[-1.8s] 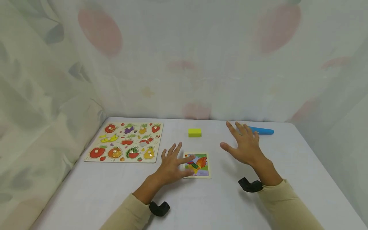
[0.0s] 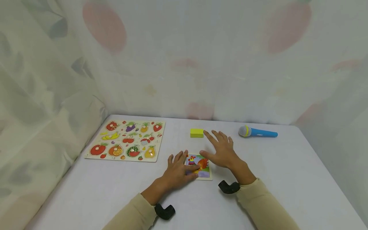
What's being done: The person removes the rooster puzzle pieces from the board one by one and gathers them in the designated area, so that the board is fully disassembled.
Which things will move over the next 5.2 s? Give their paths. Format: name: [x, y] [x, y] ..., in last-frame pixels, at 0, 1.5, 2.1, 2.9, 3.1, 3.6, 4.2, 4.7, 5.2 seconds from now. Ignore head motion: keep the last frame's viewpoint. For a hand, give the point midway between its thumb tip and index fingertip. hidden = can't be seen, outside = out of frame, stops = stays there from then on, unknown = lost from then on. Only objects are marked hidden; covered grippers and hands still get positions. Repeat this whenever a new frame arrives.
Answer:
rooster head puzzle piece: [191, 158] [191, 158] [192, 158] [192, 158] [192, 156] [192, 157] [193, 153] [199, 150] [209, 148]
right hand: [198, 142] [186, 160] [186, 160] [186, 159] [186, 159] [186, 158] [190, 153] [196, 150] [206, 148]

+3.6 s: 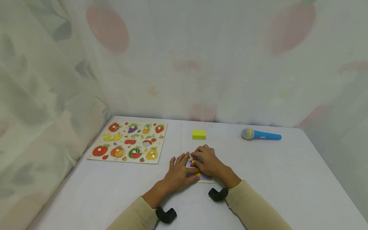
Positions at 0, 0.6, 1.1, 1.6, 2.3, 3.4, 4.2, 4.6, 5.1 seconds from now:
rooster head puzzle piece: [194, 159] [195, 155] [201, 152] [210, 150] [224, 151] [232, 151] [242, 152] [240, 155] [239, 156]
right hand: [188, 160] [192, 155] [198, 152] [208, 150] [222, 151] [231, 151] [241, 152] [240, 154] [238, 156]

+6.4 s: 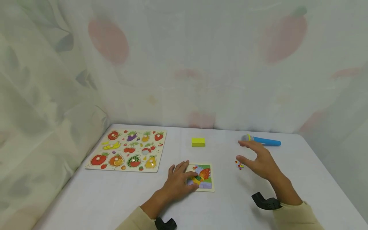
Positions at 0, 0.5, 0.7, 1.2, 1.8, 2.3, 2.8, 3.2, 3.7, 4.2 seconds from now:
right hand: [235, 151] [221, 151] [215, 151] [204, 153] [196, 157] [193, 163] [193, 168] [193, 170] [193, 169] [196, 168]

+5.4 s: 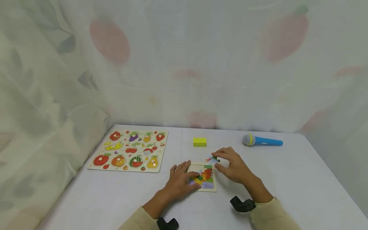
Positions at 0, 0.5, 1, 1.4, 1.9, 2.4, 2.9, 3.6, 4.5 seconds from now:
light blue puzzle piece: [213, 160] [225, 158] [239, 157] [250, 159] [257, 161] [259, 163] stops
right hand: [209, 161] [224, 159] [238, 159] [249, 159] [256, 162] [257, 163] [257, 164] [261, 157] [245, 152]

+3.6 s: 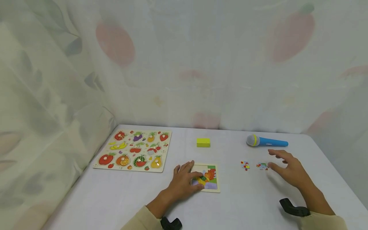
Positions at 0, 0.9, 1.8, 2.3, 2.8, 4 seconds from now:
right hand: [265, 158] [249, 153] [221, 152] [211, 155] [208, 161] [205, 171]

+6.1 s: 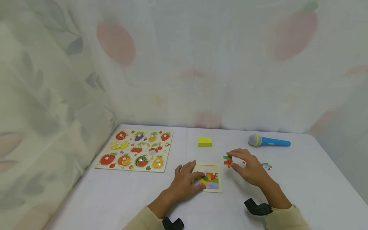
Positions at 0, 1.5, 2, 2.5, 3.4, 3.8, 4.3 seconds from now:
green and orange puzzle piece: [228, 161] [279, 162] [284, 166] [284, 167] [284, 167] [284, 167] hidden
right hand: [225, 160] [278, 162] [283, 165] [283, 167] [280, 160] [268, 158] [251, 155]

